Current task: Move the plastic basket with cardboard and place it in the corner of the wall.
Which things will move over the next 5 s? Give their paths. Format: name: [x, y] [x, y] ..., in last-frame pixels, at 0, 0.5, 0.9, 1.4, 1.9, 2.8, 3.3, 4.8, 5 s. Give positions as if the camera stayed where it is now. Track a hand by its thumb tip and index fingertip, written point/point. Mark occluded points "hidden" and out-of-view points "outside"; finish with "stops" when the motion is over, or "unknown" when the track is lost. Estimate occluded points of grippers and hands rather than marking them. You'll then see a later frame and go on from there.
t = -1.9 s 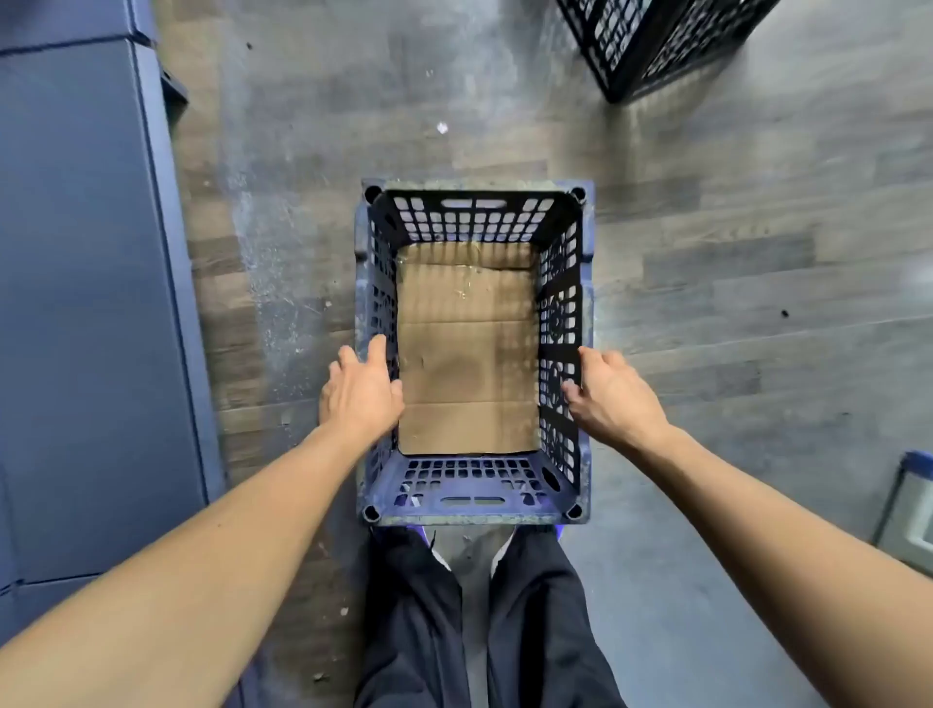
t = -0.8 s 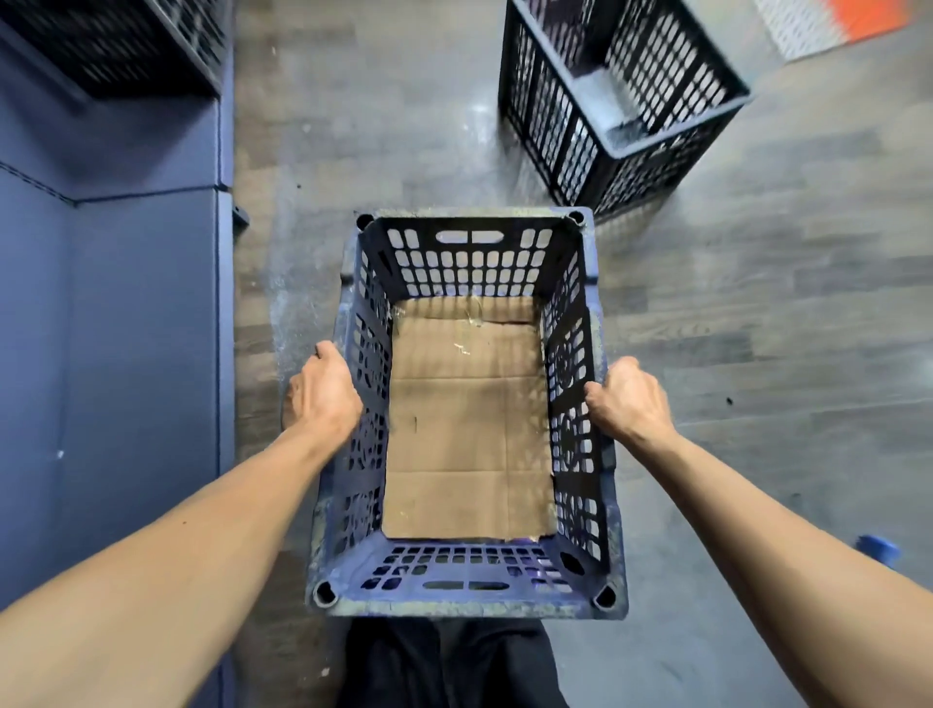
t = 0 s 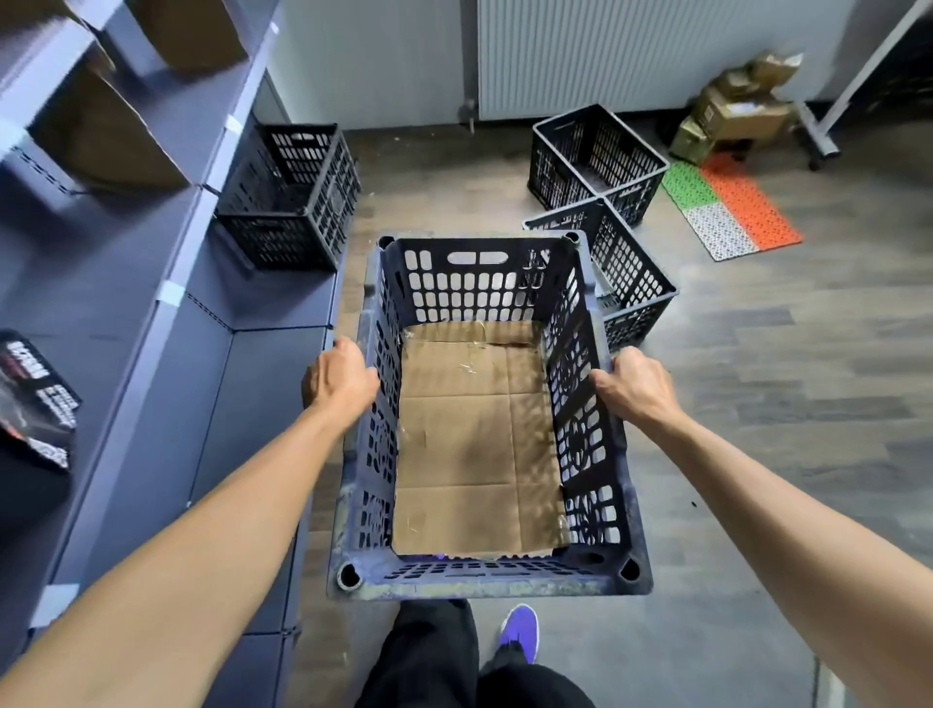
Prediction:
dark blue plastic basket lined with cardboard: [484, 419] [420, 345] [407, 268] [440, 166] [434, 107] [394, 27] outside outside outside
left hand: [357, 369]/[344, 364] [301, 280]/[287, 283] [292, 203]/[273, 199] [328, 116]/[320, 113] [339, 60]/[330, 57] outside outside outside outside
right hand: [598, 371]/[615, 384] [542, 283]/[551, 296] [532, 195]/[537, 206] [542, 91]/[548, 106] [521, 36]/[528, 52] outside outside outside outside

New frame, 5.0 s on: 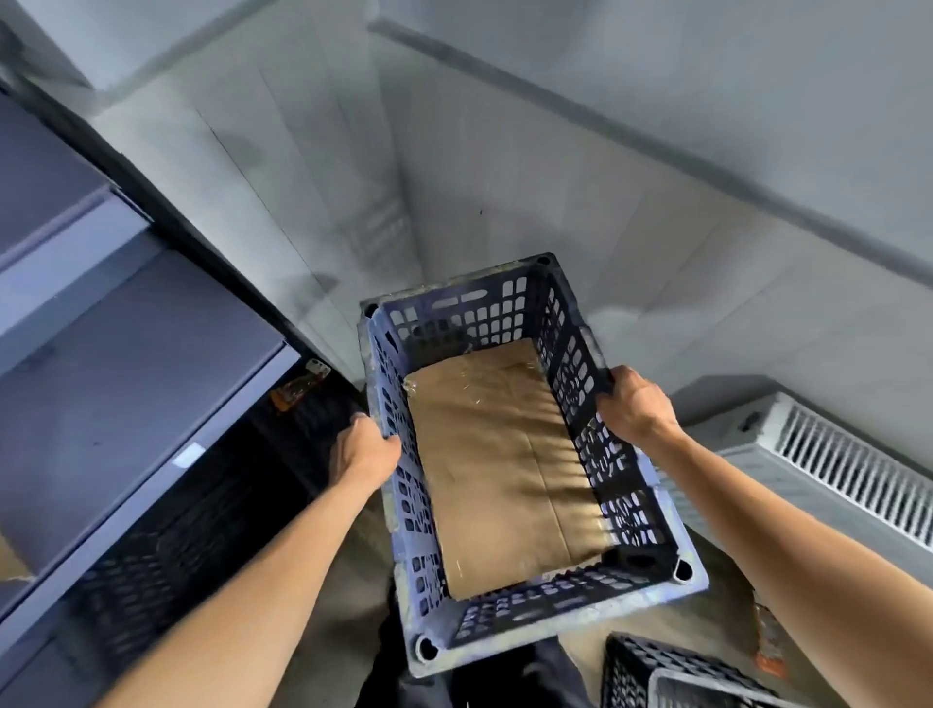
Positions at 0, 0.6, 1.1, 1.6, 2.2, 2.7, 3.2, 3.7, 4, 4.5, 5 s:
dark blue plastic basket lined with cardboard: [506, 460] [507, 462] [504, 451] [498, 438] [504, 427] [508, 424] [512, 418] [511, 415] [511, 413] [507, 417] [503, 407]
left hand: [394, 435]/[374, 435] [419, 447]/[411, 447] [446, 460]/[438, 462] [464, 468]/[457, 472] [479, 472]/[479, 457] [480, 481]/[479, 472] [497, 478]/[493, 469] [494, 473]/[489, 464] [495, 474]/[489, 465] [516, 486]/[515, 474] [538, 537]/[541, 520]
right hand: [607, 396]/[612, 387] [564, 392]/[565, 384] [551, 398]/[549, 387] [540, 397]/[542, 381] [512, 478]/[519, 466] [519, 522]/[516, 503] [541, 512]/[533, 493] [538, 508]/[530, 490] [535, 507]/[533, 495] [548, 515]/[551, 504] [568, 561]/[577, 548]

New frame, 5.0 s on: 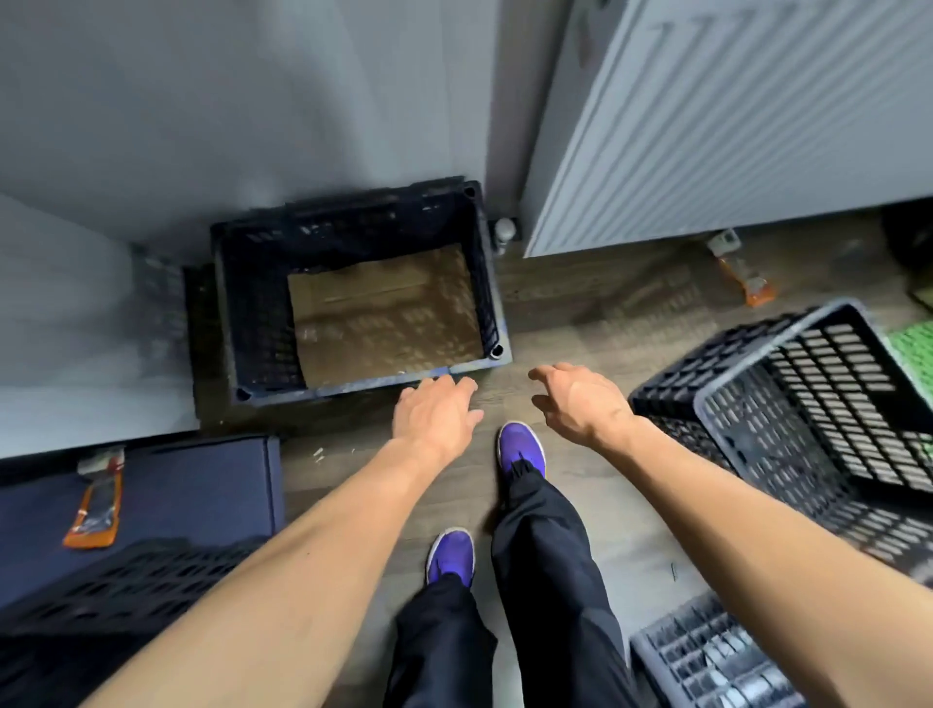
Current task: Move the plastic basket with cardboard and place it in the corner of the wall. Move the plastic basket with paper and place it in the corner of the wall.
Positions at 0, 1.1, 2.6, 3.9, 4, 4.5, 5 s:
black plastic basket with a sheet of paper: [722, 664] [722, 664] outside outside outside outside outside
left hand: [480, 406]/[470, 383] outside outside outside outside outside outside
right hand: [536, 397]/[534, 372] outside outside outside outside outside outside

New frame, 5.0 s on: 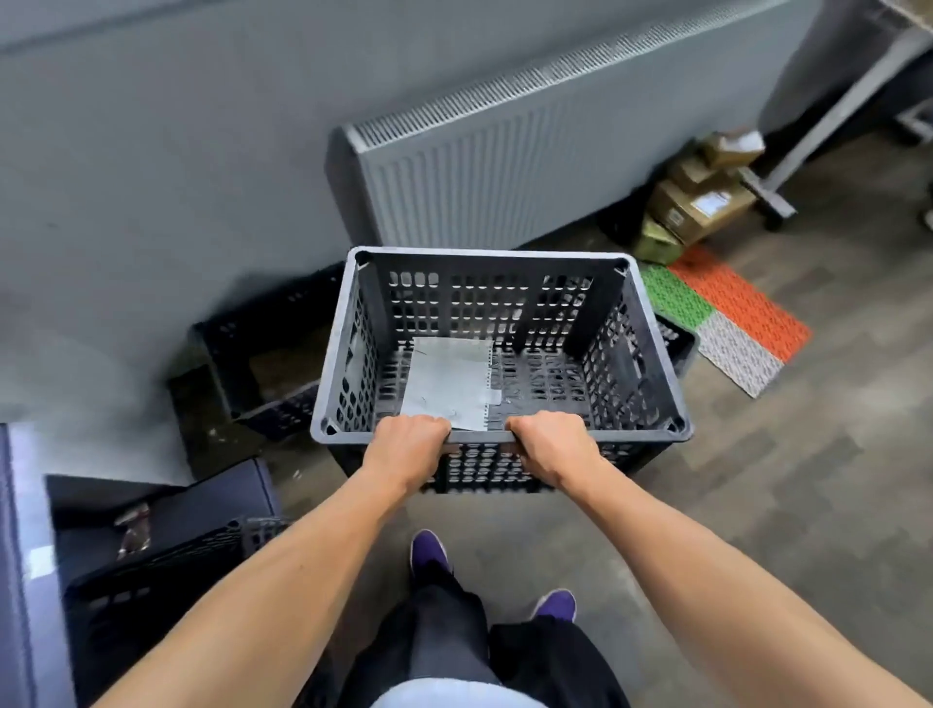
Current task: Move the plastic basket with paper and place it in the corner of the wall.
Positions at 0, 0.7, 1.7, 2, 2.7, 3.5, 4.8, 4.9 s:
black plastic basket with a sheet of paper: [496, 368] [296, 303] [211, 261] [212, 269] [232, 283] [241, 285] [259, 282] [260, 281]
left hand: [440, 437]/[437, 435] [267, 393]/[279, 388] [210, 350]/[217, 339] [212, 351]/[217, 341] [241, 366]/[238, 357] [290, 340]/[288, 335] [314, 329]/[325, 324] [314, 327]/[327, 322]
right hand: [514, 439]/[517, 433] [345, 362]/[355, 357] [268, 313]/[272, 312] [271, 319]/[269, 318] [285, 336]/[285, 334] [343, 288]/[340, 287] [366, 275]/[369, 270] [365, 274]/[368, 269]

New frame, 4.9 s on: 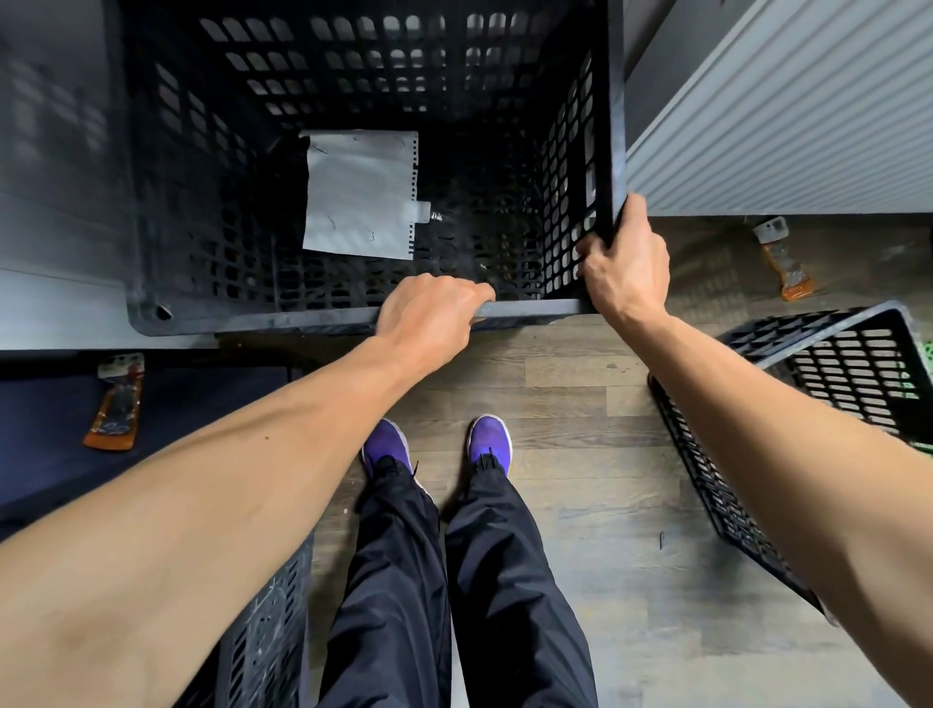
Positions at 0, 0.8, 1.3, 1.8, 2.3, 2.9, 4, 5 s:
black plastic basket with a sheet of paper: [391, 168] [384, 176] [390, 166] [403, 168] [410, 179] [409, 180] [421, 169] [387, 174]
left hand: [456, 306]/[482, 301] [463, 306]/[488, 292] [480, 303]/[478, 275] [276, 342]/[277, 299] [173, 312]/[128, 252] [163, 273]/[159, 281] [161, 270]/[140, 257] [425, 365]/[426, 326]
right hand: [604, 236]/[614, 224] [607, 224]/[616, 217] [601, 257]/[637, 172] [357, 312]/[377, 297] [297, 324]/[313, 316] [291, 320]/[305, 309] [293, 317]/[310, 307] [530, 373]/[524, 310]

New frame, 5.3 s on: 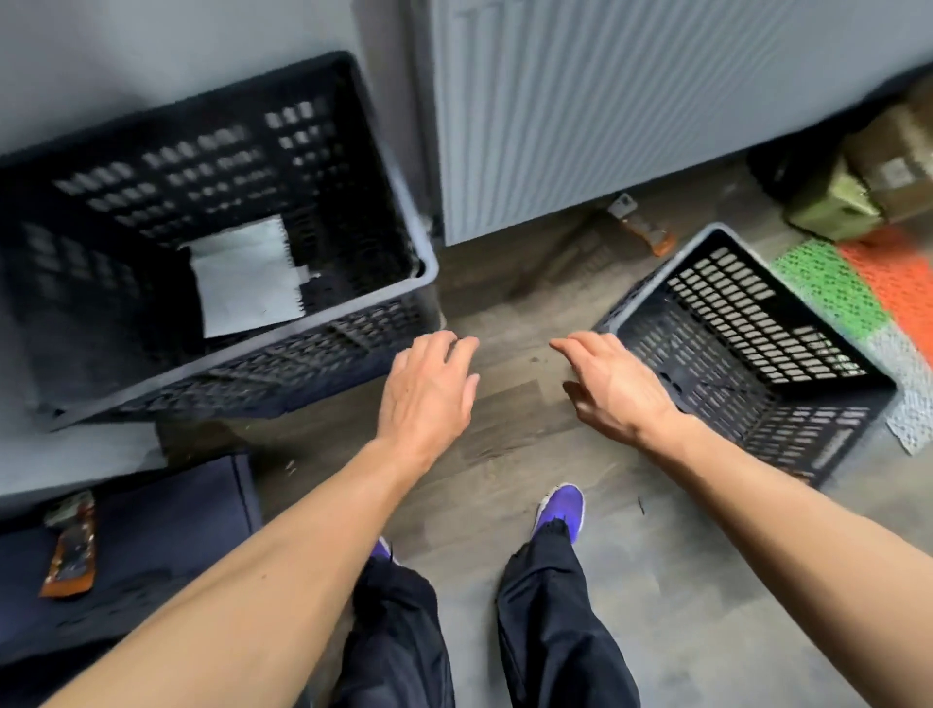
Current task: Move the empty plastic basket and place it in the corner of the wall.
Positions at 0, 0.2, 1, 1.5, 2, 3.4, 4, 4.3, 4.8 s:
empty black plastic basket: [744, 358] [744, 358] [744, 358] [731, 363] [757, 360] outside [467, 231] [22, 241] outside
left hand: [473, 375]/[470, 339] [606, 381]/[607, 340] [668, 402]/[694, 378] [649, 387]/[659, 389] [698, 396]/[676, 381] outside/[913, 419] outside outside outside
right hand: [569, 385]/[557, 338] [673, 406]/[669, 363] [724, 457]/[741, 432] [701, 451]/[703, 431] [750, 452]/[740, 444] outside [751, 613]/[809, 527] [266, 612]/[303, 486] outside

